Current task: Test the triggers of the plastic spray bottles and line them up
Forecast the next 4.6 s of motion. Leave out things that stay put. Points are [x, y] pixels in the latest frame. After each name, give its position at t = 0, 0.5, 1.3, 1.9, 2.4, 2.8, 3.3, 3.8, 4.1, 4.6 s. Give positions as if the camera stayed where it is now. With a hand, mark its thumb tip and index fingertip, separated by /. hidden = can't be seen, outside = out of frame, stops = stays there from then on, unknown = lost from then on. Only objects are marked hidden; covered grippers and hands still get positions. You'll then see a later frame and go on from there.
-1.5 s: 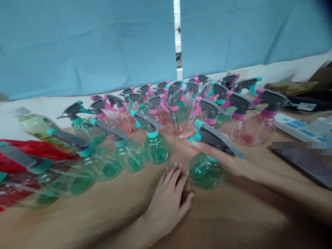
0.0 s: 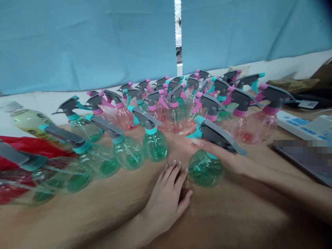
right hand: [193, 143]/[190, 143] [195, 143]/[199, 146] [196, 140]/[197, 144] [194, 146]/[196, 146] [194, 145]/[195, 147] [194, 146]/[195, 147] [197, 139]/[207, 149] [195, 145]/[194, 147] stops

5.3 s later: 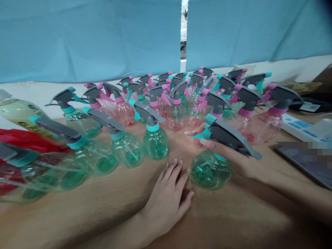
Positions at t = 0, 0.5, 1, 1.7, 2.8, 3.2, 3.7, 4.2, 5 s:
green spray bottle with teal trigger: [213, 160] [213, 160] [212, 160] [217, 159] [210, 159] [189, 141] [183, 132] stops
left hand: [189, 192]/[190, 171] [189, 193]/[189, 171] [189, 194]/[189, 171] [189, 190]/[189, 170] [189, 184]/[187, 168] [183, 185]/[183, 175] stops
right hand: [202, 144]/[199, 144] [201, 142]/[198, 141] [203, 143]/[200, 143] [203, 139]/[204, 145] [206, 169]/[211, 146] [182, 144]/[190, 133] [177, 136]/[184, 120] [178, 135]/[186, 117] [223, 130]/[227, 121]

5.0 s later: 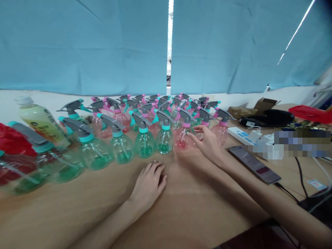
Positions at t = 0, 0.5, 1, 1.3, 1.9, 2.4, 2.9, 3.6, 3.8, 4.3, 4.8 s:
pink spray bottle with pink trigger: [184, 134] [183, 134] [186, 140] [194, 151] [206, 165] [186, 167] [177, 155] [179, 154] stops
left hand: [163, 175]/[165, 168] [163, 175]/[165, 168] [165, 174]/[166, 164] [186, 177]/[176, 150] [212, 185]/[198, 155] [191, 189]/[183, 163] [168, 188]/[166, 167] [168, 187]/[167, 171] stops
right hand: [189, 134]/[193, 129] [180, 130]/[188, 123] [181, 137]/[188, 135] [188, 148]/[195, 144] [200, 154]/[196, 144] [177, 152]/[174, 147] [170, 141]/[172, 145] [172, 141]/[171, 140] [172, 142]/[172, 141] [172, 141]/[172, 141] [172, 138]/[177, 147]

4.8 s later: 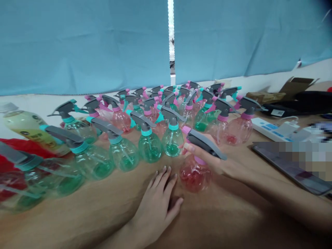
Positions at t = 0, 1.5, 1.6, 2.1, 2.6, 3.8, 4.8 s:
right hand: [185, 146]/[191, 155] [182, 148]/[180, 148] [182, 149]/[180, 148] [181, 147]/[180, 148] [182, 147]/[178, 146] [184, 147]/[186, 151] [184, 148]/[182, 148]

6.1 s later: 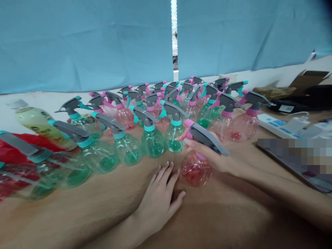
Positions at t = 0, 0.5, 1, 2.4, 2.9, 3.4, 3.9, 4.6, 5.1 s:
right hand: [186, 142]/[184, 143] [186, 141]/[188, 147] [189, 143]/[198, 153] [187, 144]/[186, 142] [188, 144]/[186, 142] [188, 144]/[186, 142] [187, 143]/[187, 143] [188, 144]/[188, 144] [187, 141]/[191, 148]

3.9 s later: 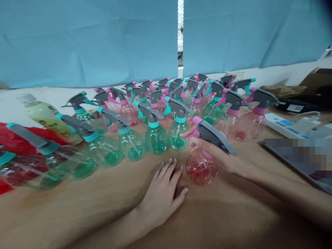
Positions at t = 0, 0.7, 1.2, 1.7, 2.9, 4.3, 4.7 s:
right hand: [192, 139]/[192, 139] [192, 140]/[192, 141] [191, 137]/[195, 145] [192, 140]/[194, 144] [193, 140]/[193, 140] [190, 140]/[199, 145] [194, 138]/[199, 148]

